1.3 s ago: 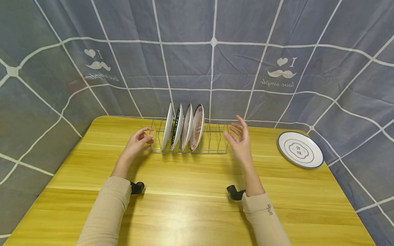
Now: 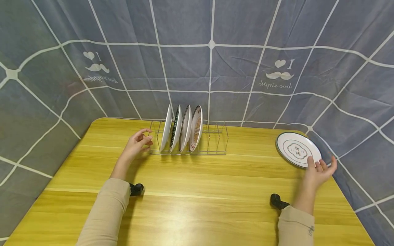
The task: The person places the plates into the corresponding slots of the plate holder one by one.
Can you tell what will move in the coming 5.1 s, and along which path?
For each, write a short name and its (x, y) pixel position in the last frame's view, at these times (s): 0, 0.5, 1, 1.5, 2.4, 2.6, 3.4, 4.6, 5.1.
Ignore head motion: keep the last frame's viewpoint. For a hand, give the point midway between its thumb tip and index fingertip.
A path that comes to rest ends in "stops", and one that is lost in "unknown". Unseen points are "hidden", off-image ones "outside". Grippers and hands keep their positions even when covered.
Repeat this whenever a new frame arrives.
white plate with blue rim: (298, 150) (298, 150) (298, 151) (298, 151) (300, 150) (300, 151) (293, 138) (232, 116) (216, 119)
right hand: (320, 156) (321, 161) (313, 161) (312, 162) (313, 160) (314, 159) (308, 146) (244, 120) (220, 124)

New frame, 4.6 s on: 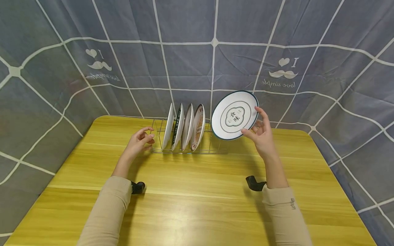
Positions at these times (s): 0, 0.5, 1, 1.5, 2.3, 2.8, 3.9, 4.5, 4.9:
red-patterned plate: (198, 127) (198, 127) (198, 127) (198, 127) (198, 127) (198, 127) (212, 126) stops
white plate with blue rim: (235, 115) (218, 118) (210, 123) (207, 127) (208, 128) (208, 128) (219, 120) stops
wire plate rack: (191, 140) (191, 140) (191, 140) (191, 140) (191, 140) (191, 140) (198, 147) stops
left hand: (152, 132) (152, 133) (152, 133) (152, 132) (152, 133) (152, 133) (174, 159) (176, 160) (163, 148)
right hand: (247, 120) (222, 123) (207, 128) (204, 133) (214, 129) (223, 134) (228, 122) (233, 119) (214, 133)

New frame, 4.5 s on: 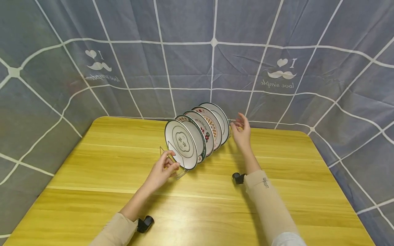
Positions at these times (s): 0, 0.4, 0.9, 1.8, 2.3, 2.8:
red-patterned plate: (211, 126) (211, 126) (211, 126) (211, 123) (207, 116) hidden
white plate with blue rim: (219, 121) (219, 121) (219, 121) (217, 116) (210, 109) hidden
left hand: (175, 160) (162, 148) (163, 144) (170, 152) (190, 164) unknown
right hand: (233, 119) (214, 133) (176, 157) (183, 163) (207, 169) unknown

